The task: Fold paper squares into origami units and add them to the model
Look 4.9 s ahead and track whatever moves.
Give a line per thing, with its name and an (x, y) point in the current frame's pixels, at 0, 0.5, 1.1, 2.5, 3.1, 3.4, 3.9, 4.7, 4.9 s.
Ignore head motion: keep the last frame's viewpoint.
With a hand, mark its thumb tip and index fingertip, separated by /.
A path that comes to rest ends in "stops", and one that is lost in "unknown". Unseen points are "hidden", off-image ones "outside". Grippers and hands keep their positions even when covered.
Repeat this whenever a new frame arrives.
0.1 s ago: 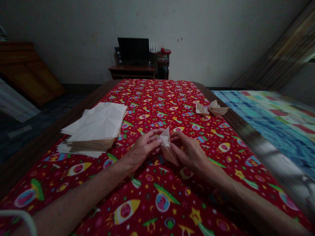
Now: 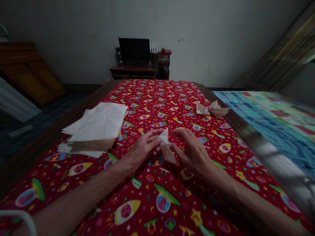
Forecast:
folded paper origami unit: (166, 146) (166, 144) (167, 145) (206, 112) (205, 113) (205, 114) hidden hidden hidden
left hand: (164, 139)/(164, 132) (163, 139)/(164, 131) (163, 139)/(165, 131) (156, 142)/(163, 143) (156, 144)/(164, 145) (156, 144)/(164, 145) stops
right hand: (173, 144)/(171, 136) (173, 146)/(168, 146) (173, 144)/(170, 147) (206, 111)/(206, 107) unknown

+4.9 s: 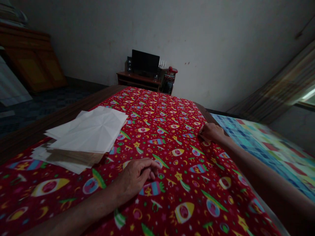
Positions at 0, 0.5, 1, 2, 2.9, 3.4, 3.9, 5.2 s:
creased white paper square: (94, 130) (94, 130) (94, 130) (100, 128) (99, 130) (145, 150) (164, 160) (159, 165)
creased white paper square: hidden hidden hidden hidden hidden (102, 143) (112, 146) hidden
left hand: (151, 168)/(161, 171) (151, 169)/(161, 171) (151, 168)/(161, 171) (108, 154)/(107, 133) (90, 144)/(102, 139) (140, 166)/(148, 164) (159, 190)/(160, 173) unknown

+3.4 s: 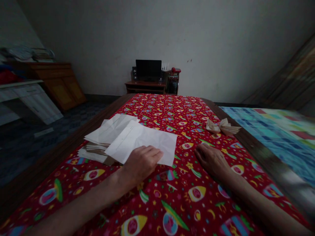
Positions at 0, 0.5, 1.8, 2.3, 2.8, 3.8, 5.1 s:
creased white paper square: (157, 145) (174, 152) (171, 157) (171, 157) (173, 153) (175, 154) (172, 151)
creased white paper square: (124, 141) (131, 143) hidden (116, 132) stops
left hand: (155, 158)/(161, 156) (173, 176)/(173, 163) unknown
right hand: (196, 151)/(198, 154) (191, 164)/(186, 163) (193, 163)/(187, 166) (193, 164)/(187, 166) (195, 167)/(190, 169) (187, 170)/(182, 168) (189, 156)/(188, 152)

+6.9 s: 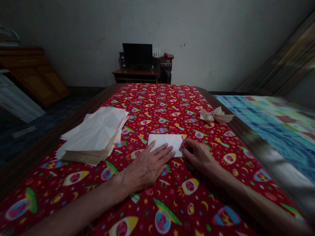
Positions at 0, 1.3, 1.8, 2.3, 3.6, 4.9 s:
creased white paper square: (165, 145) (166, 144) (166, 146) (166, 145) (166, 144) (161, 158)
left hand: (167, 166)/(176, 154) (167, 170)/(172, 155) (151, 172)/(159, 156) (156, 161)/(162, 150) (153, 153)/(157, 151) (152, 146)/(155, 132)
right hand: (184, 149)/(183, 151) (176, 179)/(171, 155) (185, 177)/(179, 158) (185, 173)/(178, 157) (171, 160)/(169, 152) (176, 159)/(173, 159)

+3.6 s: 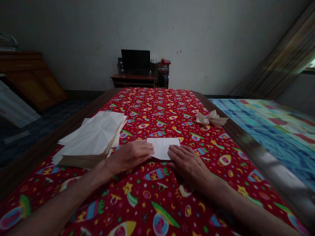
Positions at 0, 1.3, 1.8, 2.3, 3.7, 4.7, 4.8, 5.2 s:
creased white paper square: (163, 147) (159, 161) (158, 161) (158, 161) (160, 154) stops
left hand: (151, 156)/(155, 154) (150, 149)/(153, 135) (150, 152)/(155, 143) (152, 185)/(160, 165) (151, 155)/(146, 162) (158, 175)/(167, 162) stops
right hand: (169, 163)/(167, 155) (174, 161)/(170, 162) unknown

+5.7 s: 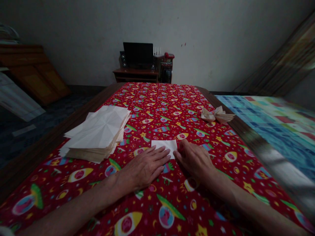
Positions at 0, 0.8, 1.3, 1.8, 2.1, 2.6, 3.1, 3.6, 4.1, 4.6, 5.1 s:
creased white paper square: (165, 148) (164, 149) (164, 148) (166, 149) (166, 149) (166, 150) (177, 131) (170, 147) stops
left hand: (163, 168)/(172, 158) (149, 169)/(160, 159) (161, 170)/(168, 159) (156, 159)/(161, 149) (155, 157)/(161, 146) (154, 157)/(162, 145) (152, 151)/(154, 131) (162, 165)/(165, 163) (163, 163)/(164, 165) (162, 153)/(158, 159) (162, 154)/(158, 159)
right hand: (177, 152)/(179, 152) (181, 180)/(174, 155) (176, 180)/(170, 156) (177, 153)/(176, 148) (175, 155)/(178, 152) (175, 154)/(175, 146) (191, 140)/(190, 143) (175, 164)/(173, 166) (180, 164)/(178, 167) (179, 158)/(181, 162) (189, 173)/(181, 168)

